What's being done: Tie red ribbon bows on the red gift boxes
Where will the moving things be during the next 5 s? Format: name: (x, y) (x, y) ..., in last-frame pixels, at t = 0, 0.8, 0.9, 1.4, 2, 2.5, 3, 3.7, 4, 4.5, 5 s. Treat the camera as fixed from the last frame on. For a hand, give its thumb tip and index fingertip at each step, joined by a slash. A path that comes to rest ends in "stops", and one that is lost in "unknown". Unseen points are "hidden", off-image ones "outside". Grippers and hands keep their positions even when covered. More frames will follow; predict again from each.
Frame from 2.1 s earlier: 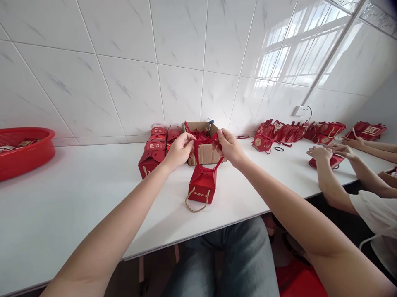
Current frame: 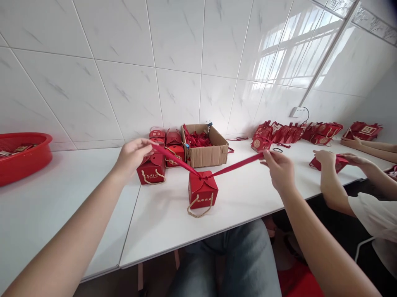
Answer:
red satin ribbon: (203, 176) (205, 153) (207, 158) (205, 177) (201, 178) (202, 177) (204, 179) (209, 174) (207, 173) (202, 176) (198, 178)
left hand: (154, 149)/(156, 147) (201, 122)/(199, 121) (194, 121)/(192, 121) (196, 176)/(200, 173) (196, 174)/(197, 177) (195, 175)/(196, 177) (193, 178)/(192, 183) (199, 175)/(200, 169) (203, 168)/(203, 170) (195, 175)/(187, 177) (194, 176)/(187, 180)
right hand: (263, 152)/(259, 155) (206, 118)/(207, 119) (215, 120)/(216, 121) (209, 181)/(206, 171) (199, 192)/(197, 181) (209, 182)/(216, 184) (214, 182)/(221, 184) (217, 172)/(212, 170) (211, 172)/(209, 170) (203, 172)/(203, 175) (203, 177)/(203, 182)

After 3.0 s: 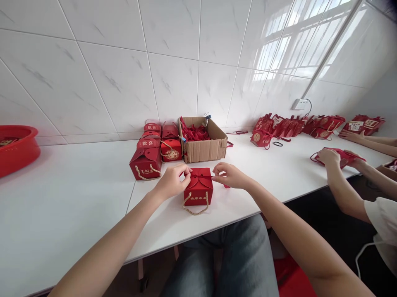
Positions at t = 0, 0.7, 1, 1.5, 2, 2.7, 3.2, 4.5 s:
small red gift box with gold rope handles: (198, 187) (199, 186) (198, 187) (198, 189) (197, 191) (196, 196) (189, 199) (190, 198)
red satin ribbon: (200, 176) (206, 170) (204, 170) (198, 172) (194, 174) (197, 176) stops
left hand: (189, 175)/(188, 179) (195, 172)/(196, 165) (199, 163)/(200, 166) (191, 171)/(183, 173) (189, 173)/(183, 177) (187, 166)/(192, 162) (194, 173)/(193, 175) (196, 174)/(197, 170)
right hand: (211, 178)/(218, 181) (214, 168)/(208, 166) (208, 168)/(206, 166) (199, 168)/(200, 171) (199, 173)/(199, 178) (197, 172)/(202, 181) (198, 175)/(201, 170) (198, 174)/(196, 181)

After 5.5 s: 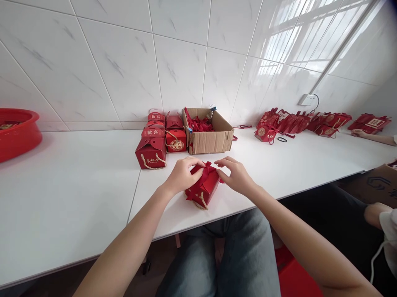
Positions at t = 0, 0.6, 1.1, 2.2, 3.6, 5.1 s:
left hand: (202, 170)/(206, 168) (202, 170)/(207, 168) (201, 169)/(206, 167) (199, 166)/(200, 170) (197, 161)/(191, 167) (203, 172)/(194, 174)
right hand: (219, 170)/(214, 165) (216, 173)/(221, 179) (207, 166)/(207, 165) (217, 171)/(203, 178) (217, 169)/(202, 168) (215, 178)/(217, 173)

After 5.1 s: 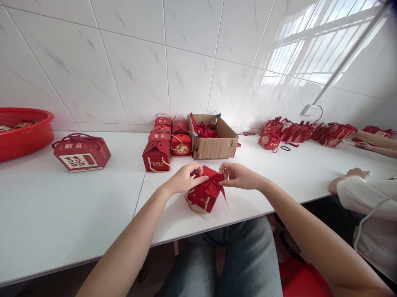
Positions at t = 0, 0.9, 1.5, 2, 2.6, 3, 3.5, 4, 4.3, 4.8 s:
small red gift box with gold rope handles: (203, 191) (205, 190) (205, 191) (204, 193) (206, 195) (206, 196) (208, 195) (209, 192) (213, 194) (260, 137)
red satin ribbon: (212, 179) (209, 174) (212, 175) (212, 176) (212, 178) (213, 180) (212, 181) (209, 182) (213, 182) (260, 131)
left hand: (209, 177)/(199, 178) (206, 165)/(205, 175) (208, 170)/(199, 179) (212, 172)/(193, 180) (215, 178)/(194, 179) (214, 178)/(194, 179) (212, 169)/(200, 181) (190, 155)/(197, 160) (193, 158)/(198, 165) (196, 161)/(197, 166)
right hand: (220, 183)/(222, 178) (209, 170)/(224, 178) (208, 176)/(226, 181) (214, 168)/(225, 180) (218, 170)/(226, 180) (219, 170)/(225, 179) (222, 173)/(226, 184) (229, 194)/(220, 166) (226, 206)/(214, 175) (256, 175)/(265, 171)

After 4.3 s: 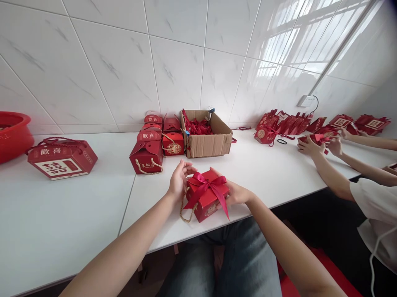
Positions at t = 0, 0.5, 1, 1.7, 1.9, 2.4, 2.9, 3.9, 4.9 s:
small red gift box with gold rope handles: (206, 196) (252, 133) stops
red satin ribbon: (206, 184) (253, 126) stops
red gift box with gold emblem and gold rope handles: (146, 158) (146, 158) (146, 158) (159, 161) (192, 175) (218, 192) stops
hexagonal red gift box with cream label and red handles: (63, 159) (63, 159) (63, 159) (63, 159) (63, 159) (63, 159) (148, 162) (176, 161) (153, 158)
left hand: (183, 159)/(190, 166) (188, 161)/(190, 167) (168, 153)/(154, 142) (170, 174)/(143, 154) (183, 193)/(173, 159) (84, 167)/outside (132, 166)/(119, 152) (186, 171)/(192, 159) (165, 164)/(165, 154)
right hand: (221, 208)/(208, 175) (253, 171)/(262, 167) (253, 172)/(262, 168) stops

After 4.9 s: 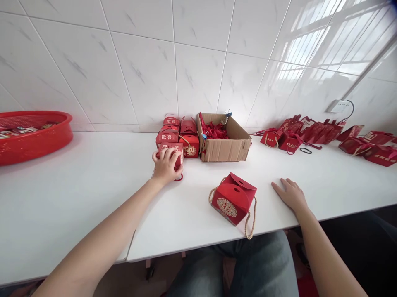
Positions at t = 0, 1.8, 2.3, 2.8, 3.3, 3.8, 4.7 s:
red gift box with gold emblem and gold rope handles: (233, 199) (233, 199) (236, 196) (216, 174) stops
red satin ribbon: hidden (239, 146) (244, 154) (251, 166) (239, 179) stops
left hand: (180, 164)/(181, 155) (199, 175)/(202, 163) (240, 212)/(247, 193) (213, 184)/(206, 154) stops
right hand: (273, 183)/(281, 180) (248, 140)/(249, 147) unknown

